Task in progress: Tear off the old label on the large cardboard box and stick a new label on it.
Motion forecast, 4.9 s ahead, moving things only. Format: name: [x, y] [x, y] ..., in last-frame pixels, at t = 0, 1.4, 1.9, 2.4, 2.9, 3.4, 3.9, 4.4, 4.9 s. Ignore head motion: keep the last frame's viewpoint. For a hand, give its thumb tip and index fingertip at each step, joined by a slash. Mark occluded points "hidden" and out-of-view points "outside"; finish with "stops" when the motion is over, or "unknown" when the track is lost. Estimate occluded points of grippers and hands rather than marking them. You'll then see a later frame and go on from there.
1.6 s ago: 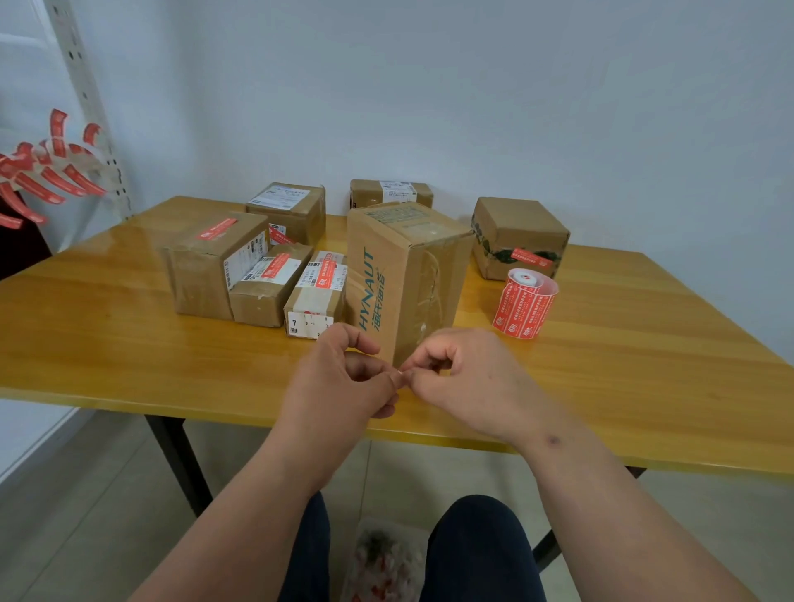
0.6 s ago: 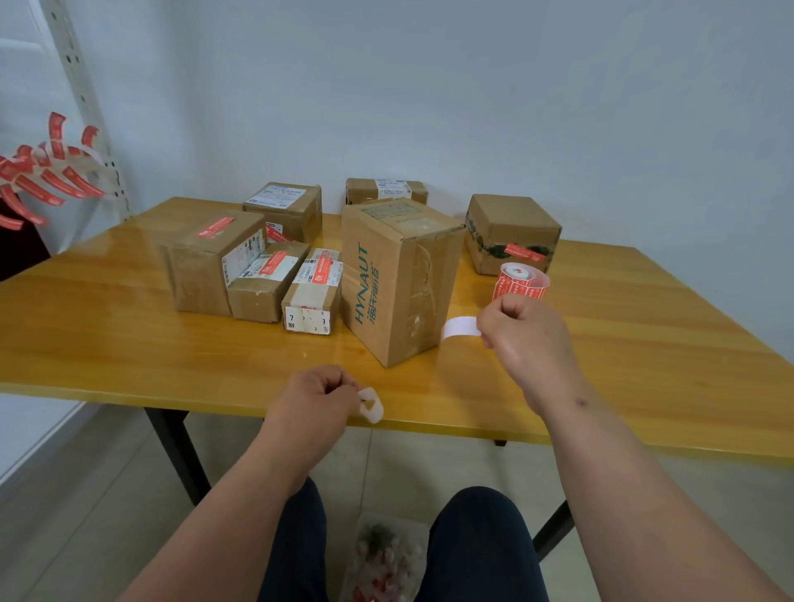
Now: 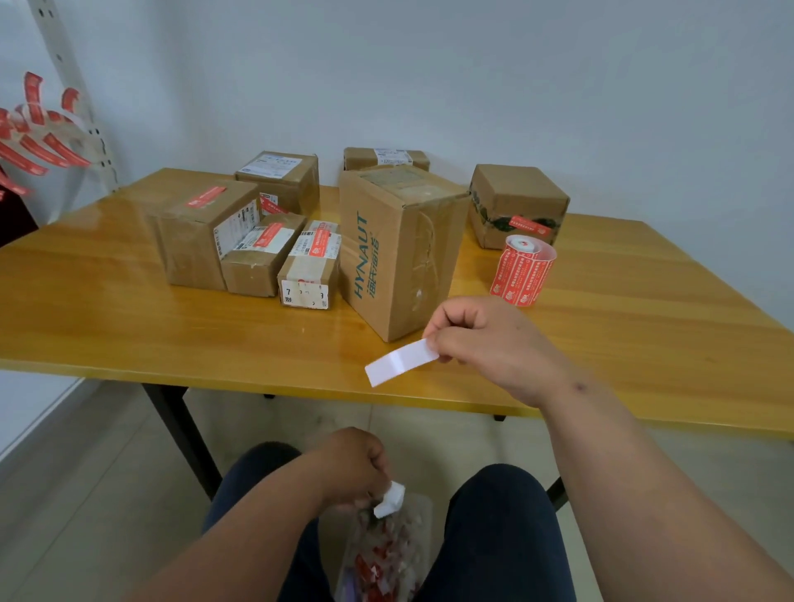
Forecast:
HYNAUT cardboard box: [401, 249] [401, 249] [401, 249] [401, 249] [401, 249] [411, 245] [419, 226] [438, 258] [440, 243]
red sticker label: [402, 361] [418, 307] [409, 263] [434, 310] [419, 309] [474, 255] [483, 213] [475, 208] [458, 207]
left hand: [381, 484]/[385, 483] [414, 331]/[410, 337] [417, 287]/[426, 312] [430, 308]/[427, 332] [402, 307]/[387, 332] [419, 218]/[376, 153] [424, 171]/[380, 156] [408, 243]/[373, 267] [428, 179]/[415, 207]
right hand: [429, 338]/[422, 348] [446, 295]/[439, 306] [413, 309]/[416, 305] [436, 274]/[435, 262] [440, 285]/[439, 280] [498, 257]/[499, 242] [499, 226]/[511, 207] [496, 206]/[501, 193] [481, 192]/[485, 185]

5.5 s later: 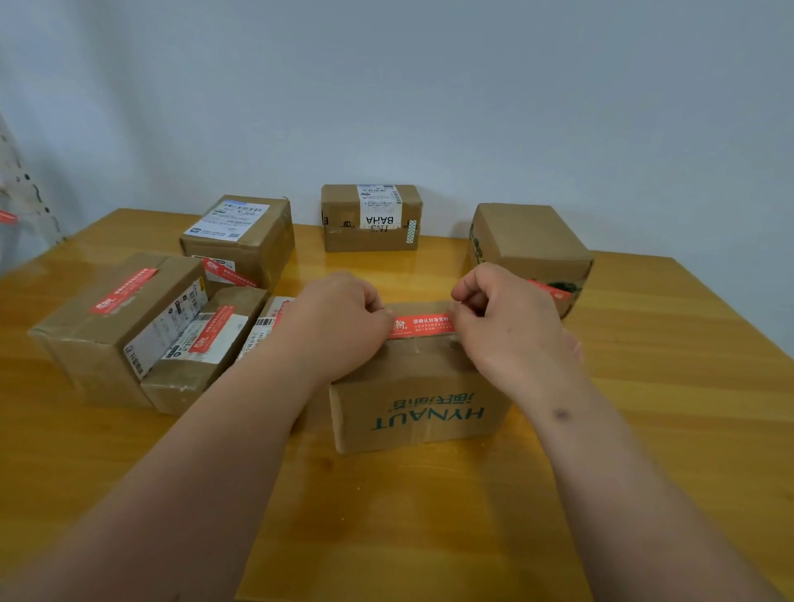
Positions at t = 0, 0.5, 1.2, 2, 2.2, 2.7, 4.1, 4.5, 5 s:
HYNAUT cardboard box: [419, 379] [418, 377] [417, 378] [417, 378] [417, 379] [419, 378] [400, 355] [380, 363] [382, 364]
red sticker label: [423, 325] [424, 333] [424, 335] [421, 335] [420, 336] [423, 335] [394, 413] [394, 423] [394, 435]
red sticker label: hidden hidden hidden hidden hidden hidden [437, 321] [408, 305] [406, 300]
left hand: [395, 308]/[385, 329] [401, 315]/[387, 327] [408, 319]/[386, 329] [387, 310]/[373, 294] [411, 319]/[374, 297] [383, 323]/[374, 292] [385, 351]/[361, 255] [404, 413]/[371, 248] [413, 418]/[369, 256]
right hand: [454, 297]/[449, 289] [447, 308]/[443, 301] [443, 310]/[439, 299] [455, 305]/[453, 286] [425, 320]/[442, 291] [457, 307]/[452, 290] [473, 310]/[456, 261] [415, 332]/[420, 306] [411, 323]/[418, 342]

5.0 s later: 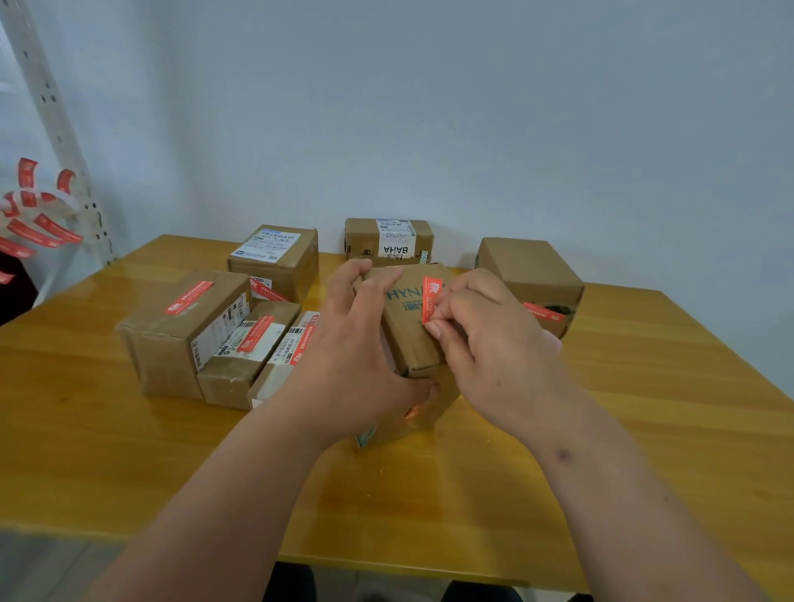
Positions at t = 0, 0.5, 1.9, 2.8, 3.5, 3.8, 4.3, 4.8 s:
HYNAUT cardboard box: [413, 348] [422, 352] [427, 392] [449, 438] stops
red sticker label: [432, 300] [441, 289] [478, 309] [460, 316] [451, 328] [459, 342] [467, 374] [450, 384]
left hand: [434, 396]/[402, 268] [441, 404]/[401, 273] [437, 408]/[412, 338] [450, 324]/[446, 346] [431, 334]/[435, 364] [444, 338]/[441, 374] [452, 372]/[436, 385] [427, 376]/[414, 399]
right hand: [435, 318]/[440, 333] [458, 282]/[457, 299] [505, 295]/[485, 310] [474, 300]/[484, 330] [433, 359]/[451, 358] [475, 312]/[486, 324] [483, 335]/[493, 355] [486, 355]/[496, 378]

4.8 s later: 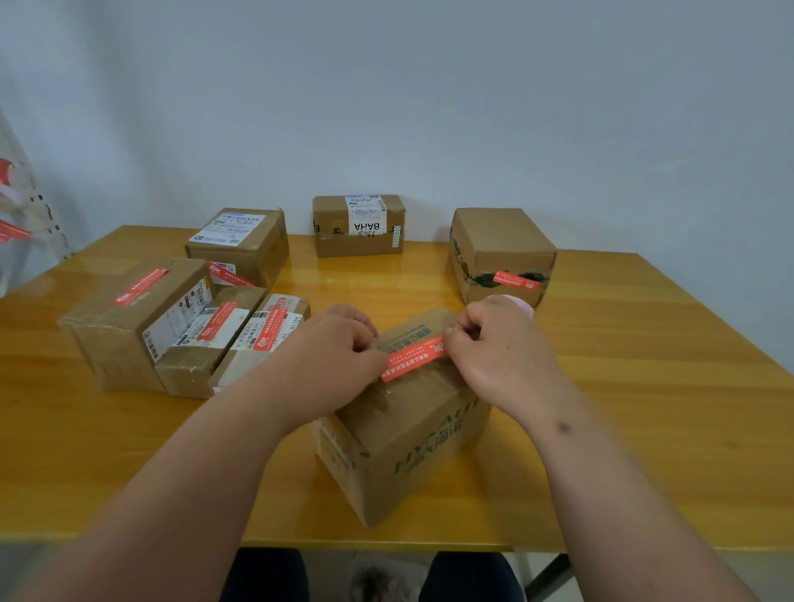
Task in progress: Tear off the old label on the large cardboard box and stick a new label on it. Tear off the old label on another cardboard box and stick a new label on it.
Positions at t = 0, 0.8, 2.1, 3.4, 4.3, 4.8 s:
HYNAUT cardboard box: [404, 416] [400, 419] [400, 418] [335, 258] [297, 240] [294, 242]
red sticker label: [413, 357] [412, 361] [409, 366] [335, 233] [298, 213] [298, 220]
cardboard box with white and blue shipping label: [239, 246] [239, 246] [239, 246] [239, 246] [241, 236] [255, 103]
left hand: [388, 351]/[376, 375] [395, 356]/[370, 376] [396, 356]/[373, 328] [326, 246]/[319, 229] [271, 250]/[226, 229] [289, 163]/[221, 96]
right hand: [450, 325]/[460, 348] [425, 329]/[440, 342] [435, 320]/[438, 316] [341, 275]/[353, 236] [308, 248]/[317, 221] [322, 227]/[335, 211]

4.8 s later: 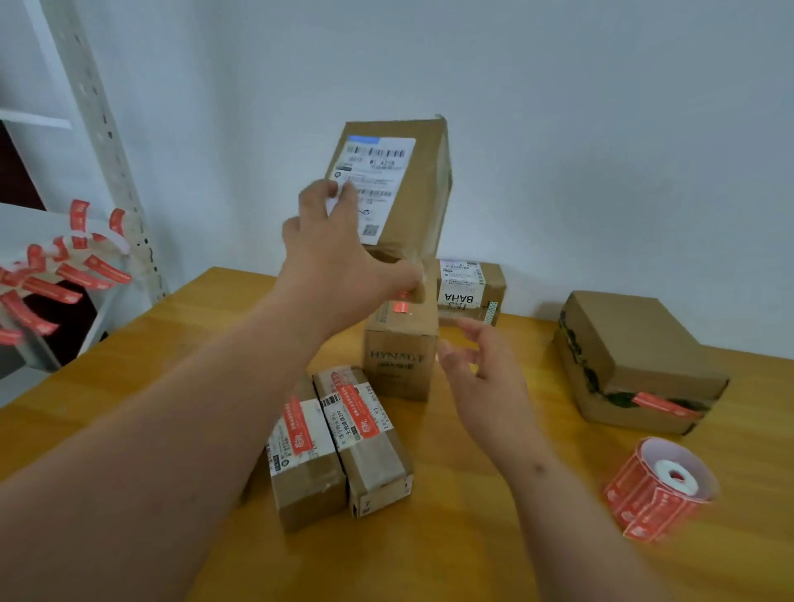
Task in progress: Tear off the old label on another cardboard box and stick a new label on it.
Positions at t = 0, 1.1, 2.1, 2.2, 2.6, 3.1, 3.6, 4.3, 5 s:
cardboard box with white and blue shipping label: [388, 192] outside outside outside outside outside outside stops
red sticker label: hidden outside outside outside outside outside [582, 585] [579, 568] outside
left hand: [418, 263]/[348, 179] [494, 574]/[481, 565] outside/[481, 420] outside/[465, 412] outside/[449, 406] outside/[444, 408] outside/[441, 408] outside/[445, 411] outside/[450, 415]
right hand: [442, 336]/[454, 310] [597, 573]/[533, 547] [576, 485]/[585, 422] [602, 507]/[603, 473] outside outside/[545, 564] outside outside outside

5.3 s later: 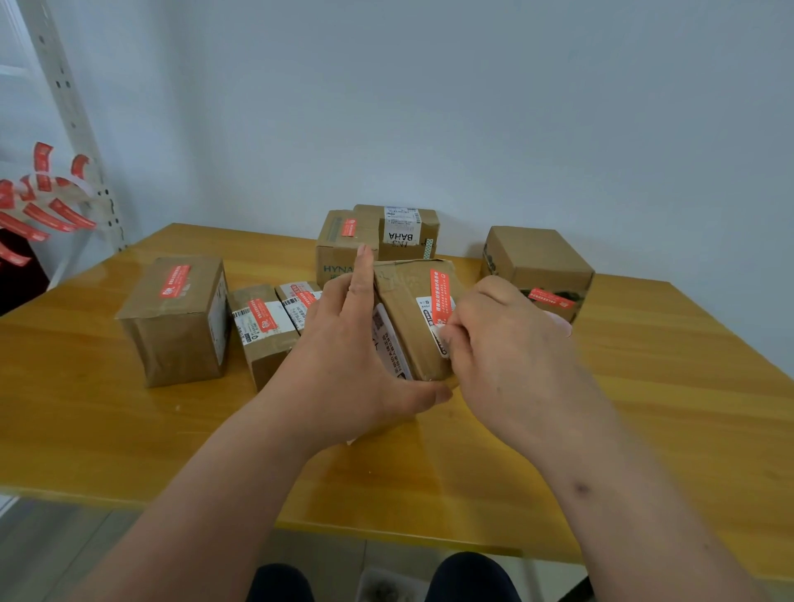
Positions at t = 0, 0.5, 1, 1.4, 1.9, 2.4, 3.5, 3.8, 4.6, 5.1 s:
cardboard box with white and blue shipping label: [412, 331] [412, 331] [425, 333] [428, 336] [423, 333] [454, 336] [410, 388] stops
red sticker label: [440, 298] [439, 291] [452, 288] [457, 287] [483, 296] [489, 236] [475, 282] [437, 304] [409, 319] [419, 299]
left hand: [456, 393]/[363, 234] [454, 396]/[360, 234] [458, 402]/[371, 232] [457, 407]/[375, 233] [454, 395]/[368, 231] [497, 411]/[393, 245] [409, 329]/[391, 335] [413, 264]/[406, 289] [377, 275]/[381, 286] [385, 259]/[390, 270]
right hand: [443, 371]/[456, 360] [451, 312]/[457, 297] [465, 298]/[479, 322] [475, 288]/[480, 313] [495, 295]/[498, 313] [513, 244]/[499, 260] [507, 290]/[487, 332] [479, 296]/[484, 317] [446, 335]/[482, 334] [475, 266]/[467, 328]

